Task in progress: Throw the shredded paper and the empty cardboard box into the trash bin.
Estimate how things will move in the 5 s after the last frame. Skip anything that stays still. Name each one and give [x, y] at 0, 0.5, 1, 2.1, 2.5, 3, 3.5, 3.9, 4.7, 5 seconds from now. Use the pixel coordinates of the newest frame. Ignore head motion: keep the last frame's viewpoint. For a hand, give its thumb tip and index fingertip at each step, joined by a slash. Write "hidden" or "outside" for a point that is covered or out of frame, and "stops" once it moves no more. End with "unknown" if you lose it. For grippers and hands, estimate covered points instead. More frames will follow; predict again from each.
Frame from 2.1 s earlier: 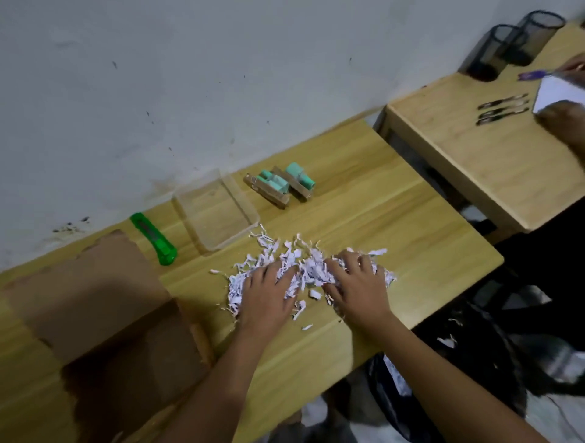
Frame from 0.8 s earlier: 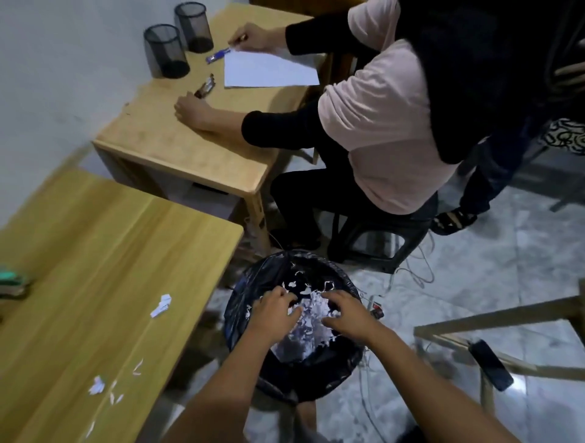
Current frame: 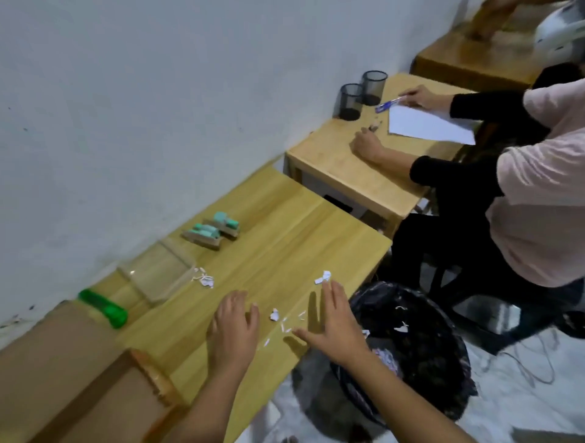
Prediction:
small clump of white paper shreds: [205, 279] [205, 279] [205, 279] [206, 275] [216, 298] [289, 308] [420, 314] hidden hidden hidden
open brown cardboard box: [82, 393] [82, 393] [82, 393] [82, 393] [82, 393] [82, 393] [82, 393] [82, 393] [84, 409] [125, 346]
left hand: [258, 304]/[251, 296] [227, 321]/[213, 316] [217, 324]/[204, 319] [211, 330]/[197, 323] [212, 330]/[199, 323] [236, 326]/[228, 312] [308, 296]/[298, 279] [309, 295]/[298, 279] outside [76, 409]/[60, 389]
right hand: [295, 322]/[329, 278] [275, 308]/[321, 265] [243, 337]/[259, 285] [195, 275]/[200, 272] [217, 301]/[220, 299] [285, 310]/[295, 317] [425, 302]/[425, 308] [419, 296]/[425, 291] [138, 389]/[141, 347] [187, 342]/[176, 310]

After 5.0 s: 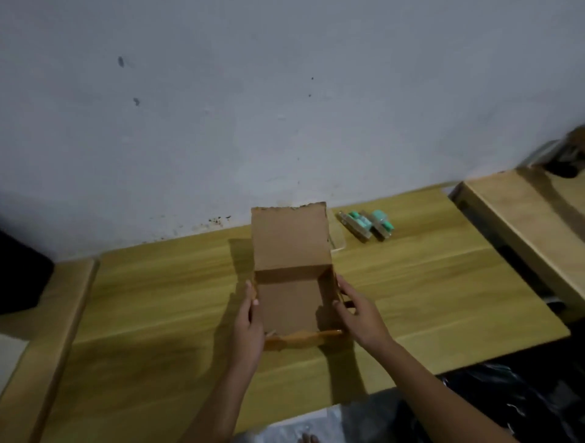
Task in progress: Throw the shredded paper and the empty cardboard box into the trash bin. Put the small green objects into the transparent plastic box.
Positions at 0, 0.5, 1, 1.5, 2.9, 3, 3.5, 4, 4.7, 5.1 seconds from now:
open brown cardboard box: [294, 279] outside outside outside hidden hidden hidden hidden hidden hidden
pair of small mint-green objects: [367, 225] [367, 225] [367, 225] [367, 225] [354, 213] [354, 213] [338, 204] [343, 204] [312, 226] [314, 224]
transparent plastic box: [336, 234] [336, 234] [336, 234] [336, 234] [315, 232] stops
left hand: [255, 302]/[248, 282] [557, 370]/[553, 342] [562, 437]/[528, 405] [544, 356]/[522, 336] [299, 223]/[290, 213] [301, 222]/[290, 212] [294, 235]/[281, 220] [297, 230]/[286, 217] stops
right hand: [332, 302]/[333, 273] outside outside outside [345, 218]/[369, 197] [345, 218]/[369, 198] [328, 209]/[352, 186] [334, 211]/[359, 186] [306, 229]/[316, 204] [317, 244]/[315, 214]

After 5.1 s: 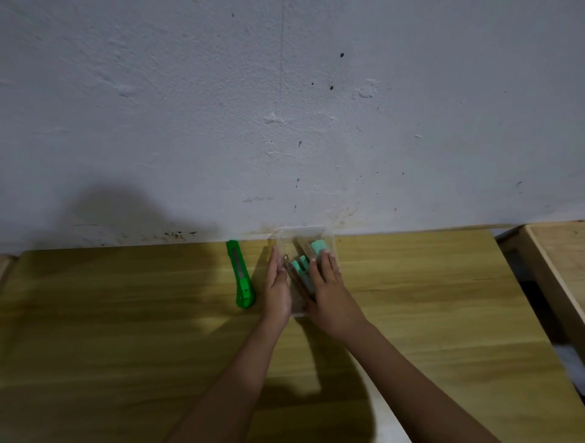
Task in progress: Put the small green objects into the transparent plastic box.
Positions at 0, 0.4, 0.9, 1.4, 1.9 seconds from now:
right hand: [307, 298]/[313, 252] [307, 289]/[314, 248] [309, 301]/[310, 255] [300, 296]/[310, 255] [294, 297]/[311, 256]

